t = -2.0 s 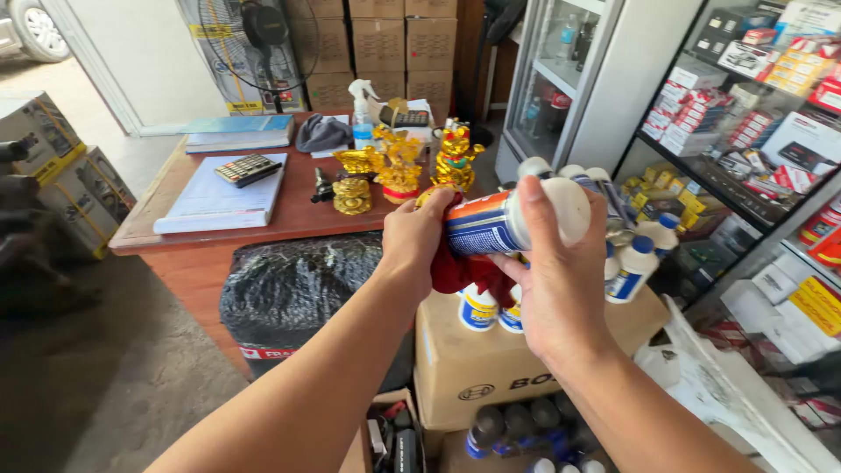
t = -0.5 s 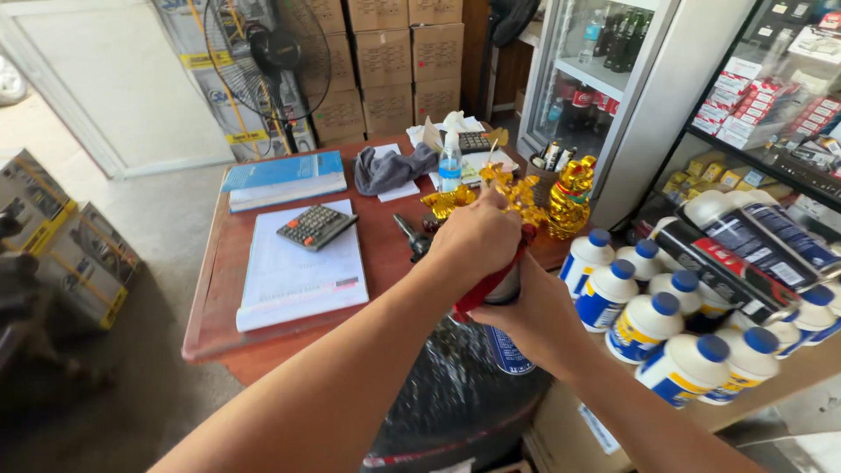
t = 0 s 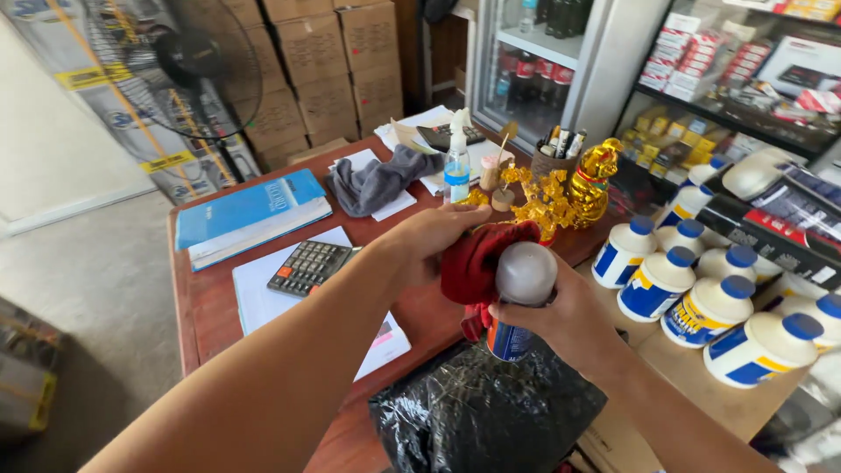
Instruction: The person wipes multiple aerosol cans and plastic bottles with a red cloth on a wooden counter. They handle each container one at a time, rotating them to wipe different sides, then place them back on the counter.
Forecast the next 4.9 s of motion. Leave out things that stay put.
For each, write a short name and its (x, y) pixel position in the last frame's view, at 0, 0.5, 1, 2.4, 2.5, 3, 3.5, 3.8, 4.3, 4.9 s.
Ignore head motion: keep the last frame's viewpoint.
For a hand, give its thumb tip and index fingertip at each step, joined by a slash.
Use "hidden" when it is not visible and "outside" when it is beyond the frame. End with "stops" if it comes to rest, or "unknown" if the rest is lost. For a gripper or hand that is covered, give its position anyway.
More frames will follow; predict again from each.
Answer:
red cloth: (476, 267) (459, 294) (444, 286) (436, 273) (428, 276) (396, 298) (390, 253) (382, 237) (618, 258) (750, 265)
blue and orange aerosol can with white cap: (519, 300) (499, 296) (481, 286) (468, 273) (459, 273) (432, 276) (435, 260) (432, 266) stops
white paper pad: (315, 309) (305, 320) (292, 324) (280, 329) stops
left hand: (487, 207)/(501, 217) (407, 301)/(414, 291) (366, 311)/(360, 303) (441, 215)/(434, 217) (463, 195)/(477, 207) (461, 233)/(443, 220) (384, 205)/(379, 181) (381, 175)/(380, 147) (637, 213)/(574, 177) (638, 197)/(687, 210)
right hand: (496, 310)/(505, 265) (478, 312)/(495, 267) (462, 299)/(478, 258) (447, 284)/(472, 246) (443, 283)/(464, 247) (414, 268)/(436, 239) (419, 270)/(436, 238) (440, 278)/(464, 238) (631, 237)/(576, 223) outside/(822, 290)

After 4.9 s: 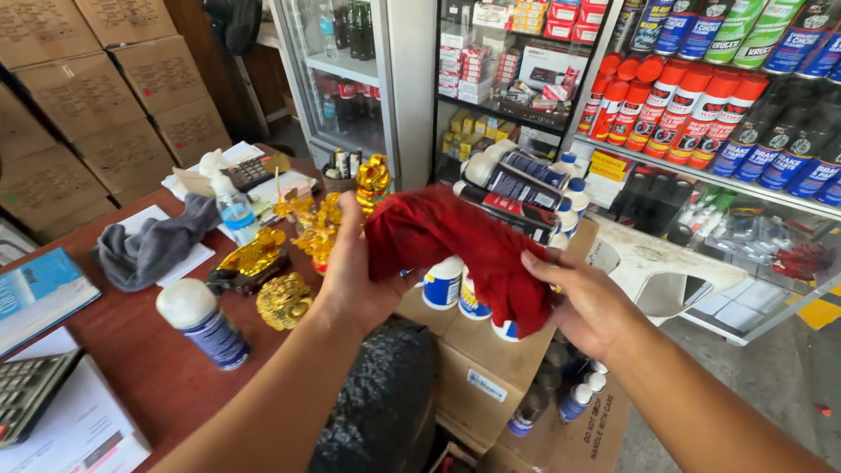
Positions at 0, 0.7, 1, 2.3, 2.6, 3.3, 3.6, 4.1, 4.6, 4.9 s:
red cloth: (460, 243) (453, 230) (432, 223) (326, 248) (337, 273) (402, 317) (398, 294) (374, 327) (379, 348) (382, 322)
navy and white aerosol can with white cap: (513, 184) (513, 184) (498, 175) (386, 284) (380, 270) (403, 226) (404, 222) (391, 245) (388, 241) (380, 245)
left hand: (362, 204)/(413, 206) (398, 194)/(456, 191) (377, 186)/(434, 177) (344, 156)/(372, 185) (328, 179)/(386, 210) (395, 250)/(388, 296) (393, 216)/(393, 264) (389, 213)/(434, 240) (346, 256)/(402, 263) (328, 270)/(383, 264)
right hand: (530, 254)/(514, 249) (513, 199)/(530, 166) (502, 203)/(518, 175) (371, 286)/(380, 271) (378, 243)/(385, 263) (411, 200)/(385, 227) (419, 202)/(391, 221) (440, 177)/(364, 213) (400, 188)/(401, 176) (377, 222)/(391, 185)

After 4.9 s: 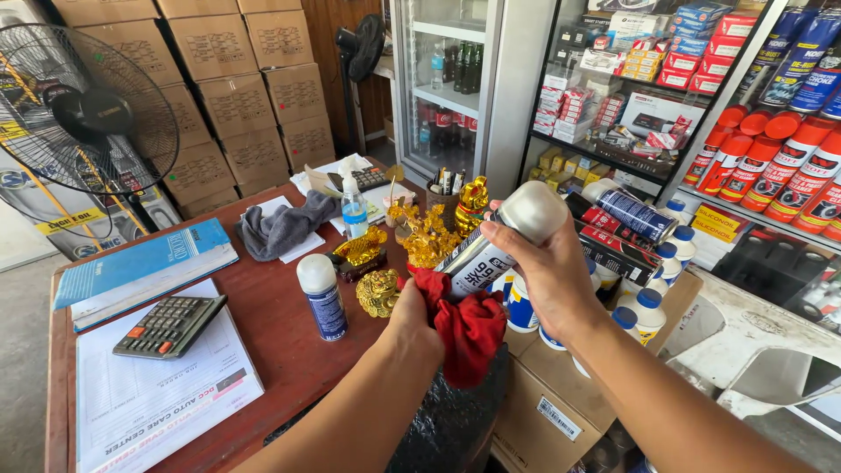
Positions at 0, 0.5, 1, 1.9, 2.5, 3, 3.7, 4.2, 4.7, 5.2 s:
red cloth: (467, 326) (442, 305) (463, 247) (421, 267) (425, 315) (430, 283) (345, 285) (224, 292) (263, 276) (296, 276)
blue and orange aerosol can with white cap: (322, 297) (322, 297) (322, 297) (322, 297) (322, 297) (322, 297) (322, 297) (322, 297) (315, 291) (338, 280)
navy and white aerosol can with white cap: (499, 247) (521, 257) (490, 233) (456, 257) (447, 256) (463, 261) (376, 292) (243, 314) (273, 258) (307, 254)
left hand: (425, 270)/(475, 273) (448, 264)/(428, 281) (502, 270)/(454, 248) (453, 209)/(435, 230) (427, 222)/(452, 230) (477, 314)/(432, 280) (387, 276)/(373, 266) (265, 288)/(251, 264) (286, 248)/(265, 239) (318, 256)/(303, 239)
right hand: (493, 230)/(507, 200) (529, 219)/(551, 207) (536, 201)/(486, 210) (444, 302)/(453, 221) (420, 270)/(448, 207) (441, 258)/(469, 228) (376, 303)/(386, 248) (285, 345)/(299, 271) (297, 292)/(321, 232) (329, 275)/(349, 242)

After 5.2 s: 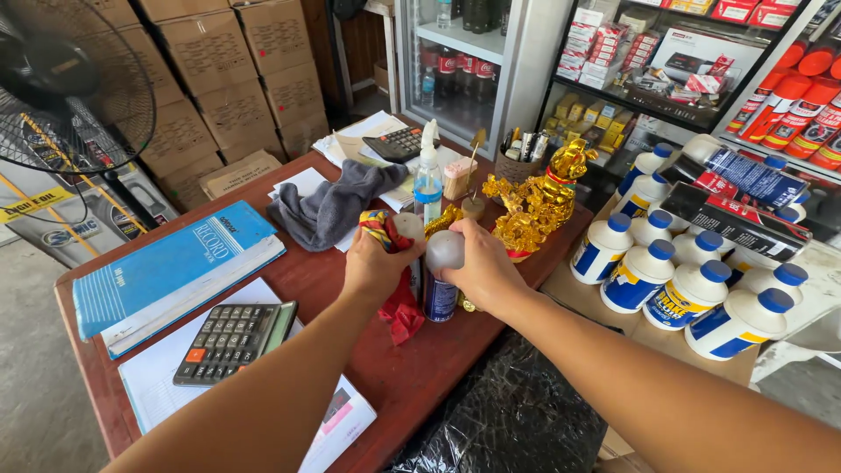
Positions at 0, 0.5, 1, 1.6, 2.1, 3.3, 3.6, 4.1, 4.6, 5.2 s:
red cloth: (394, 276) (385, 235) (691, 288) (705, 267) (769, 246) (662, 245) (698, 263) (777, 340) (731, 337) (649, 281)
blue and orange aerosol can with white cap: (443, 276) (474, 279) stops
navy and white aerosol can with white cap: (410, 250) (438, 261) stops
black and red aerosol can: (733, 223) (733, 223) (733, 223) (713, 215) (716, 199) (755, 264) (702, 228) (762, 253) (726, 225) (717, 247)
left hand: (421, 251)/(393, 230) (397, 213)/(379, 201) (690, 196)/(657, 205) (738, 237)/(698, 238) (788, 182)/(760, 199) (664, 162)/(663, 187) (749, 217)/(697, 238) (771, 240)/(771, 257) (770, 263)/(737, 268) (722, 274)/(634, 290)
right hand: (438, 273)/(455, 231) (460, 248)/(480, 205) (704, 253)/(655, 261) (742, 249)/(762, 201) (725, 239)/(758, 211) (783, 260)/(726, 291) (759, 217)/(693, 252) (784, 173)/(701, 204) (742, 170)/(726, 162) (709, 200)/(687, 204)

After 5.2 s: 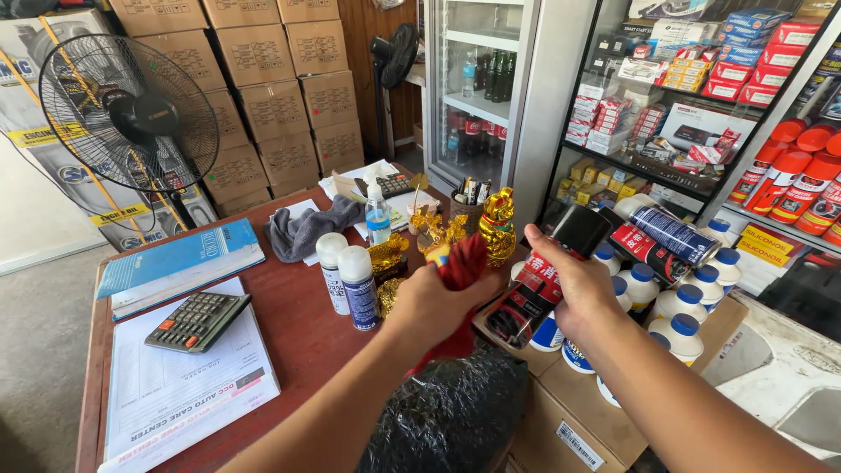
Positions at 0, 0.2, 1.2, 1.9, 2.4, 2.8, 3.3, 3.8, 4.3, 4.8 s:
red cloth: (457, 289) (527, 292) (399, 349) (284, 321) (231, 235) (335, 255) (527, 320) (588, 307) (657, 301) (624, 261)
black and red aerosol can: (545, 276) (563, 252) (433, 265) (336, 300) (326, 306) stops
blue and orange aerosol can with white cap: (665, 229) (665, 229) (665, 229) (665, 229) (665, 229) (665, 229) (665, 229) (665, 229) (655, 230) (647, 230)
left hand: (500, 285)/(459, 299) (563, 285)/(533, 274) (395, 286)/(395, 296) (280, 283)/(271, 287) (215, 211)/(221, 190) (287, 189)/(311, 176) (475, 248)/(503, 287) (561, 240)/(535, 256) (654, 270)/(671, 277) (586, 213)/(639, 220)
right hand: (537, 234)/(539, 239) (543, 219)/(493, 248) (417, 246)/(428, 240) (323, 318)/(343, 285) (343, 294)/(360, 274) (397, 183)/(350, 207) (578, 224)/(550, 232) (664, 269)/(662, 265) (653, 209)/(664, 202) (652, 262)/(682, 226)

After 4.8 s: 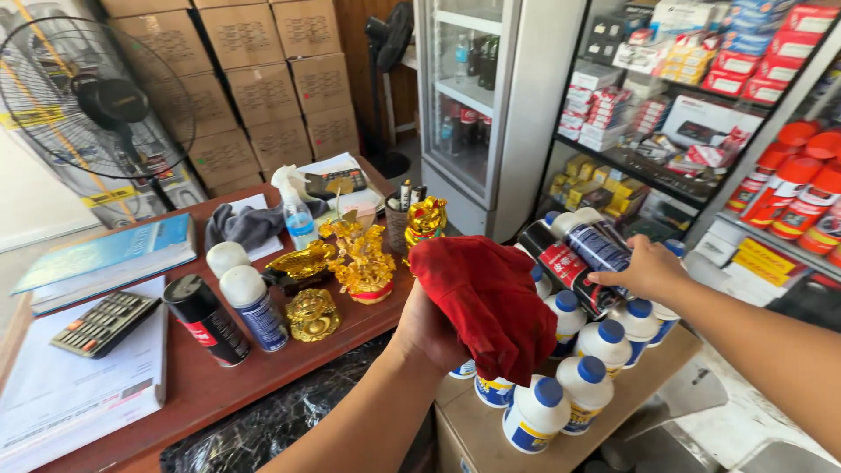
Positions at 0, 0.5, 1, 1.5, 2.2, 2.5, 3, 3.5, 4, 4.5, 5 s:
red cloth: (486, 300) (484, 289) (506, 266) (443, 257) (408, 273) (410, 298) (383, 276) (410, 327) (365, 402) (341, 353) (359, 371)
blue and orange aerosol can with white cap: (594, 246) (596, 242) (542, 306) (485, 339) (431, 333) (416, 308) (392, 328) (430, 321) (421, 319) (451, 268) (371, 285)
left hand: (450, 240)/(510, 252) (445, 234)/(496, 241) (528, 238)/(511, 239) (440, 217)/(468, 229) (423, 252)/(398, 257) (427, 273)/(414, 291) (388, 233)/(419, 265) (429, 300)/(450, 313) (373, 301)/(426, 341) (347, 277)/(379, 311) (365, 300)/(375, 304)
right hand: (592, 282)/(634, 243) (591, 256)/(628, 270) (510, 349)/(550, 314) (501, 341)/(443, 357) (400, 378)/(454, 342) (380, 384)/(440, 334) (383, 307)/(379, 343) (495, 247)/(453, 256) (469, 224)/(468, 230) (469, 228)/(492, 220) (349, 283)/(381, 237)

